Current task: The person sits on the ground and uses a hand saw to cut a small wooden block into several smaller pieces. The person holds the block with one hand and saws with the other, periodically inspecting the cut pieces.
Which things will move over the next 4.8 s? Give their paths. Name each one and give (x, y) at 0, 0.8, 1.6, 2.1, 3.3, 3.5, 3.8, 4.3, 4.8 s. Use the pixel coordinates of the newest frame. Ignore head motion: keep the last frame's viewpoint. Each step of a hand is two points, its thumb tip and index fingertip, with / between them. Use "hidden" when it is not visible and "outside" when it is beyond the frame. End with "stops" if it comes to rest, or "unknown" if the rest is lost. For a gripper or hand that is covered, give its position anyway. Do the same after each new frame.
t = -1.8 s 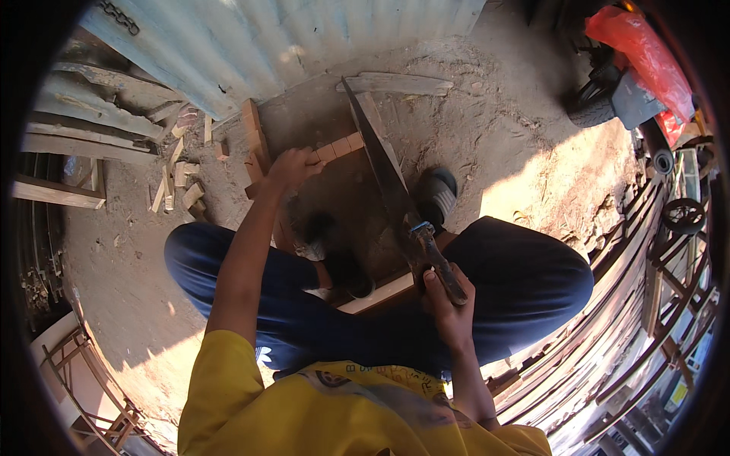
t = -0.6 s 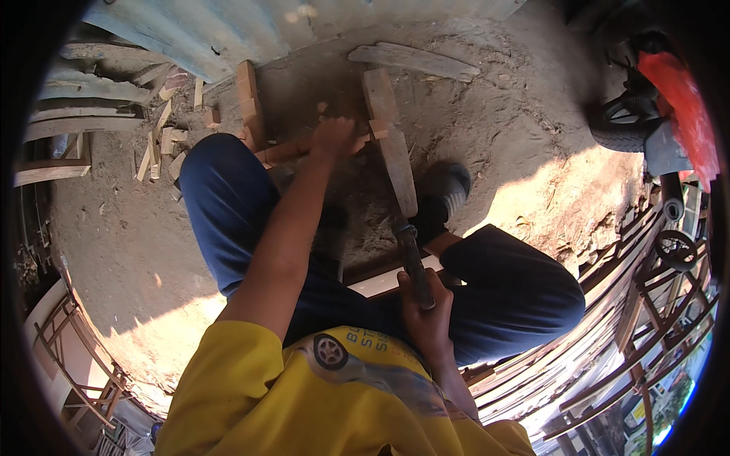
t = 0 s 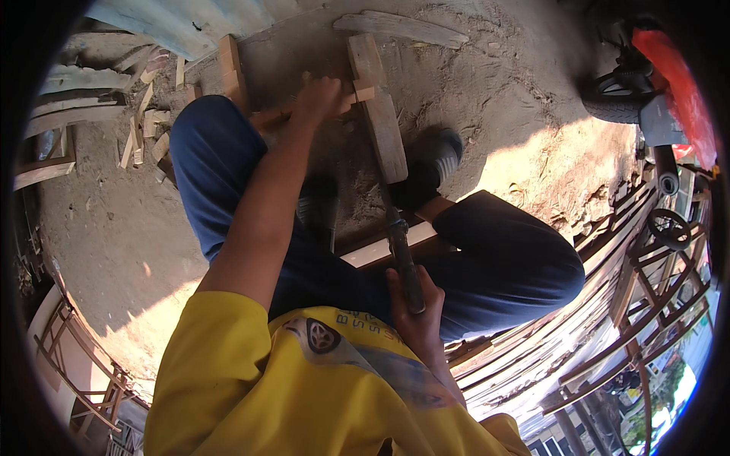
hand saw with dark handle: (394, 217) (410, 245) (399, 224) (406, 238) (393, 217) (403, 237) (393, 226) (386, 199) (388, 210)
left hand: (343, 102)/(333, 94) (345, 108)/(334, 99) (345, 105)/(334, 94) (347, 106)/(335, 95) (336, 77)/(326, 86) (337, 80)/(327, 93) stops
right hand: (395, 286)/(403, 298) (409, 308)/(415, 317) (398, 297)/(405, 304) (400, 290)/(405, 299) (398, 279)/(401, 289) (405, 302)/(407, 310) (398, 287)/(400, 297) (389, 267)/(390, 275) (387, 259)/(388, 268)

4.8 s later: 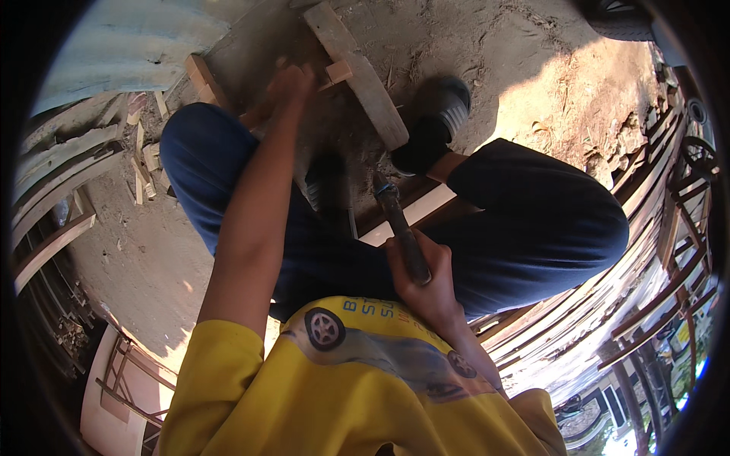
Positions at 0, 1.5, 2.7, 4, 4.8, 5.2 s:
hand saw with dark handle: (381, 185) (388, 199) (389, 200) (400, 208) (381, 192) (379, 181)
notched wooden strip: (292, 96) (280, 86) (280, 85) (276, 83) stops
left hand: (304, 63)/(298, 75) (295, 55)/(289, 64) (296, 54)/(289, 60) (294, 63)/(287, 58) (296, 62)/(279, 61) (296, 61)/(281, 60)
right hand: (390, 240)/(395, 249) (396, 262)/(401, 270) (403, 265)/(404, 265) (409, 264)/(409, 264) (399, 258)/(399, 252) (402, 256)/(402, 257)

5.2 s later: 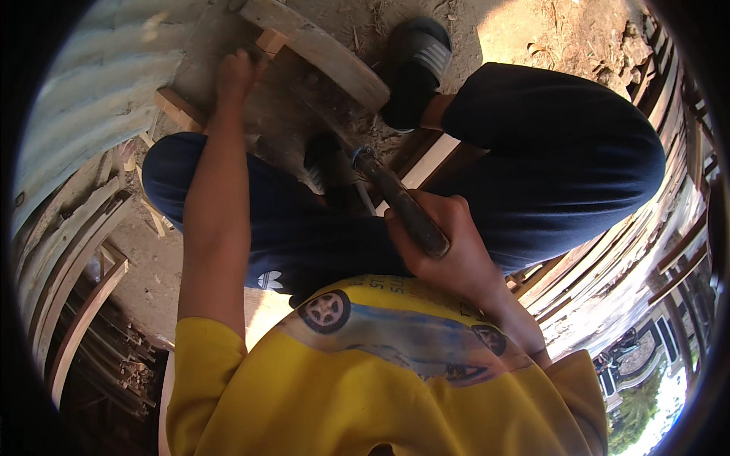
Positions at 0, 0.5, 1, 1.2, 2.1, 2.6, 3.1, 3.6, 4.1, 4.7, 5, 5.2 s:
hand saw with dark handle: (356, 153) (387, 187) (371, 175) (379, 180) (393, 184) (401, 177) (398, 167) (401, 167) (401, 150) (456, 164) (430, 157) (406, 138)
notched wooden strip: (240, 82) (235, 85) (238, 84) (237, 82) (239, 84) (234, 98) stops
left hand: (254, 57)/(241, 61) (242, 52)/(235, 59) (244, 54)/(238, 61) (242, 52)/(233, 56) (241, 50)/(240, 60) (305, 139)/(308, 139) (394, 443)/(410, 428) (410, 448)/(444, 424) (178, 352)/(187, 328) (260, 147)/(244, 161) (258, 150)/(252, 161) (258, 153)/(252, 162)
right hand: (401, 228)/(403, 229) (424, 253)/(422, 248) (402, 238)/(406, 238) (411, 240)/(417, 244) (431, 255)/(439, 259) (430, 243)/(439, 247) (438, 231)/(446, 234) (446, 225)/(448, 224) (451, 213)/(455, 217) (478, 216)/(476, 193) (468, 218)/(466, 187) (462, 215)/(465, 207)

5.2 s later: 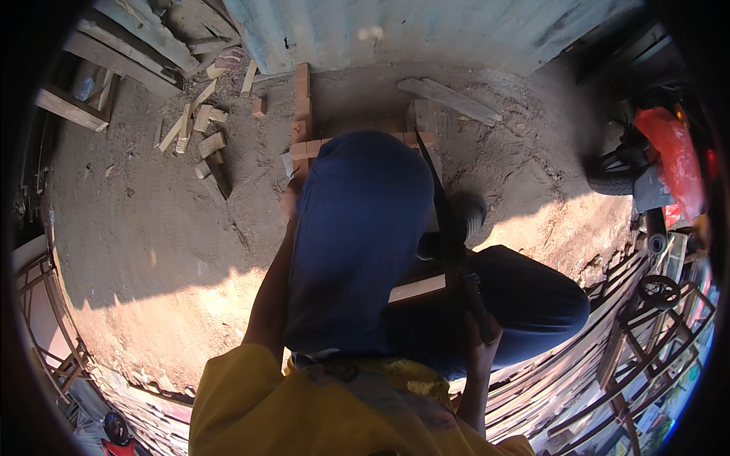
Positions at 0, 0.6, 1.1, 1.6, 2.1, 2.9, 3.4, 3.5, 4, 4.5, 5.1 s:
hand saw with dark handle: (461, 256) (451, 262) (422, 251) (448, 259) (449, 257) (455, 249) (455, 244) (449, 233) (459, 259) (452, 238) (453, 224)
notched wooden strip: (319, 147) (319, 147) (319, 147) (319, 147) (390, 138) stops
left hand: (309, 187)/(294, 187) (286, 200)/(276, 198) (247, 202)/(241, 200) (365, 116)/(365, 95) (396, 152)/(389, 133) (403, 151)/(391, 141) (404, 154)/(392, 142) (401, 152)/(388, 142) stops
right hand: (469, 313)/(466, 313) (456, 313)/(453, 310) (436, 306)/(433, 303) (447, 311)/(446, 307) (454, 321)/(454, 325) (462, 313)/(461, 311) (460, 300)/(459, 304) (454, 296)/(452, 297) (454, 304)/(451, 304) (451, 287)/(453, 300) (453, 285)/(452, 293)

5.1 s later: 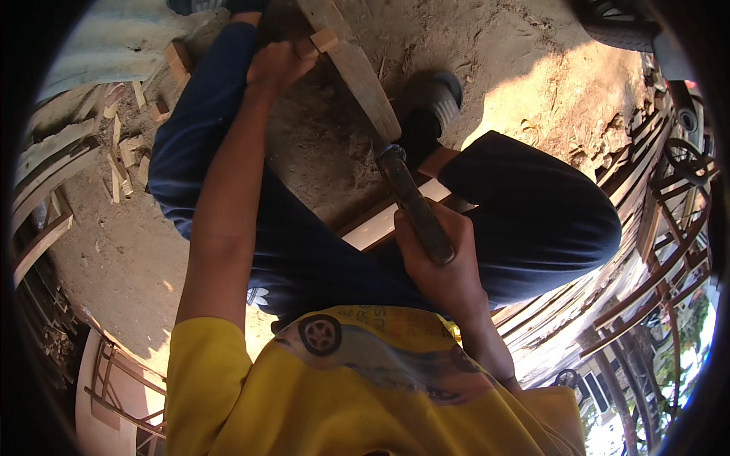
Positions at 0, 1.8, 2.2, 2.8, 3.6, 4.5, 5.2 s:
hand saw with dark handle: (386, 150) (410, 207) (404, 188) (416, 223) (405, 204) (414, 223) (411, 228)
right hand: (407, 242)/(411, 252) (424, 271)/(424, 277) (419, 254)/(422, 262) (433, 291)/(437, 297) (426, 281)/(424, 271) (427, 285)/(427, 283) (419, 292)/(420, 293)

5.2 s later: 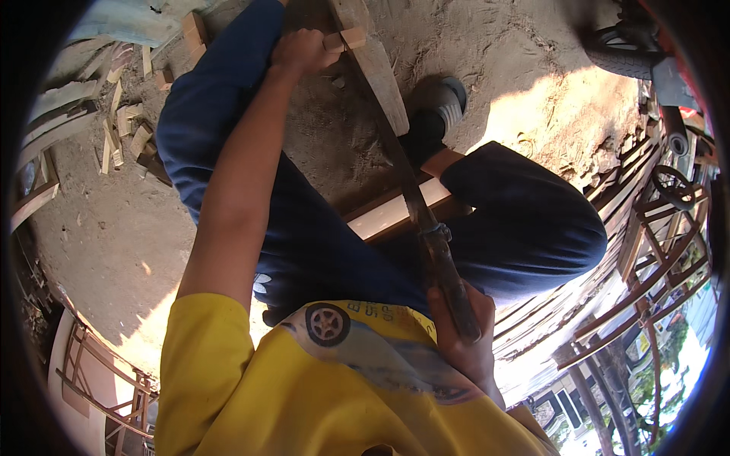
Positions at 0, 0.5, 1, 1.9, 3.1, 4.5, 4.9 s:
hand saw with dark handle: (422, 211) (401, 149) (426, 212) (405, 187) (407, 171) (414, 142) (399, 131)
right hand: (426, 276)/(425, 278) (418, 247)/(414, 238) (431, 270)/(431, 277) (416, 251)/(416, 259) (418, 261)/(416, 262) (426, 212)/(427, 218) (409, 193)/(410, 200)

